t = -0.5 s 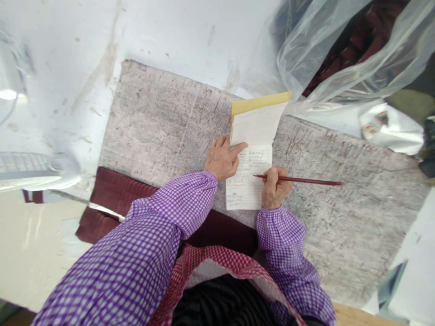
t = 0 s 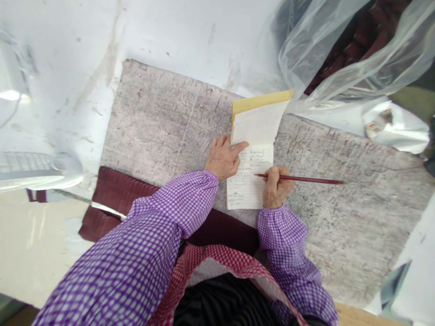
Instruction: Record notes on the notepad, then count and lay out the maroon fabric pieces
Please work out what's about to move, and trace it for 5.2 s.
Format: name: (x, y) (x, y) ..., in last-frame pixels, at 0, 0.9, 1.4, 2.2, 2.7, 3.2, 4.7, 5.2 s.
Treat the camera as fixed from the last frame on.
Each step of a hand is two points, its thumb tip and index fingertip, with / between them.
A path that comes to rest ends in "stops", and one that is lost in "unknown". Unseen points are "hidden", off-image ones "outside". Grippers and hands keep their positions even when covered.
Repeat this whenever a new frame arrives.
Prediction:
red pencil: (299, 178) (291, 182) (288, 181) (287, 180) (287, 180) (296, 182) hidden (301, 204)
right hand: (273, 168)/(267, 176) (263, 166)/(263, 171) (260, 166)/(260, 172) (260, 166)/(260, 171) (261, 165)/(260, 171) (271, 165)/(269, 169) unknown

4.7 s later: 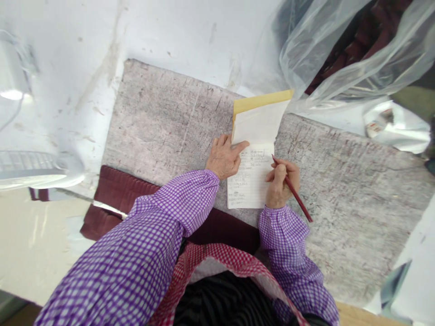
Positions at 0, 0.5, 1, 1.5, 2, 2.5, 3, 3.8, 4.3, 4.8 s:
red pencil: hidden (301, 204) (283, 197) (282, 197) (282, 195) (281, 195) (281, 196) (280, 194) (282, 188) (281, 187)
notepad with yellow cover: (252, 151) (252, 152) (252, 151) (252, 152) (252, 153) (252, 154) (252, 155) (253, 160) (251, 161) (249, 164)

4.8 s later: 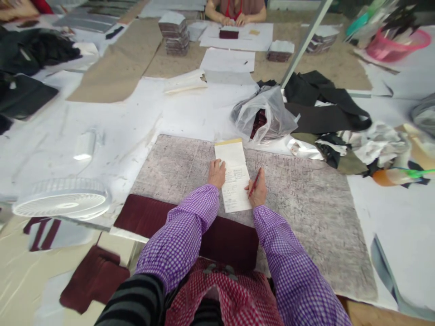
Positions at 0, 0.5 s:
red pencil: (254, 184) (238, 175)

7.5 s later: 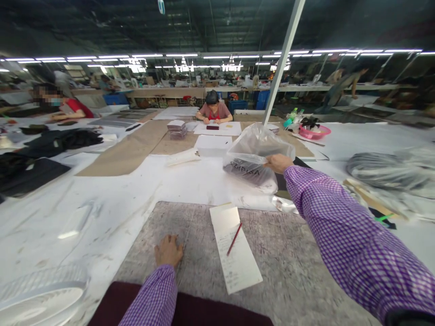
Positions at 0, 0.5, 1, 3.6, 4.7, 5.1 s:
clear plastic bag of maroon fabric: (257, 159) (254, 195) hidden (262, 197) stops
white paper slip with handwriting: hidden hidden hidden hidden (237, 255) (220, 275)
left hand: (180, 244)/(176, 237) (179, 245)/(175, 238) (179, 246)/(175, 238) (178, 244)/(175, 238) (242, 268)/(240, 258) (212, 282)/(214, 280)
right hand: (265, 166)/(266, 166) (265, 221)/(265, 222) unknown

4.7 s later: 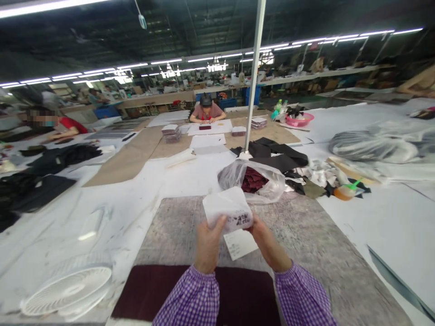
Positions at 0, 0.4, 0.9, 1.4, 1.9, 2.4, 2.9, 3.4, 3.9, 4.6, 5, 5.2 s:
white paper slip with handwriting: (228, 210) (215, 218) (207, 218) (209, 213) (210, 239) (201, 235) (201, 235) (199, 227) (175, 206) (201, 229) (207, 221) (207, 221)
left hand: (231, 215)/(232, 215) (209, 220)/(212, 226) (200, 219)/(205, 223) (199, 224)/(204, 221) (184, 237)/(190, 226) (178, 237)/(180, 228) (180, 244)/(182, 234) (171, 226)/(190, 213) (168, 219)/(163, 205) (178, 224)/(182, 223) (182, 225)/(187, 226) (182, 225)/(186, 228)
right hand: (253, 221)/(238, 212) (243, 211)/(244, 208) (229, 210)/(224, 203) (230, 208)/(228, 209) (236, 220)/(231, 233) (231, 217)/(225, 221) (220, 218)/(221, 194) (216, 213)/(214, 223) (197, 216)/(195, 201) (193, 210)/(206, 210) (193, 193)/(201, 195) (192, 193)/(200, 196)

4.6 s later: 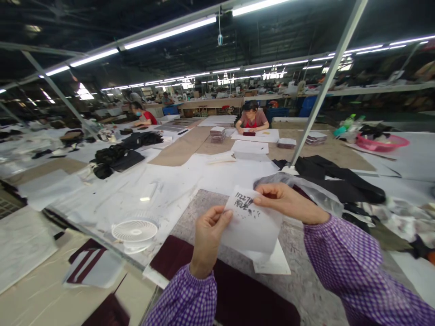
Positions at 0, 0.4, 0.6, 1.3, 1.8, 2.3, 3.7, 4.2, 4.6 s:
white paper slip with handwriting: (251, 222) (257, 217) (257, 217) (253, 214) (243, 207) (242, 210) stops
left hand: (232, 210)/(232, 211) (235, 212)/(235, 216) (235, 212)/(235, 216) (230, 210)/(232, 215) (222, 208)/(225, 213) (219, 211)/(223, 217) stops
right hand: (250, 202)/(257, 207) (250, 188)/(253, 193) (249, 188)/(252, 194) (253, 181)/(250, 182) (256, 186)/(259, 195) (254, 185)/(261, 198) stops

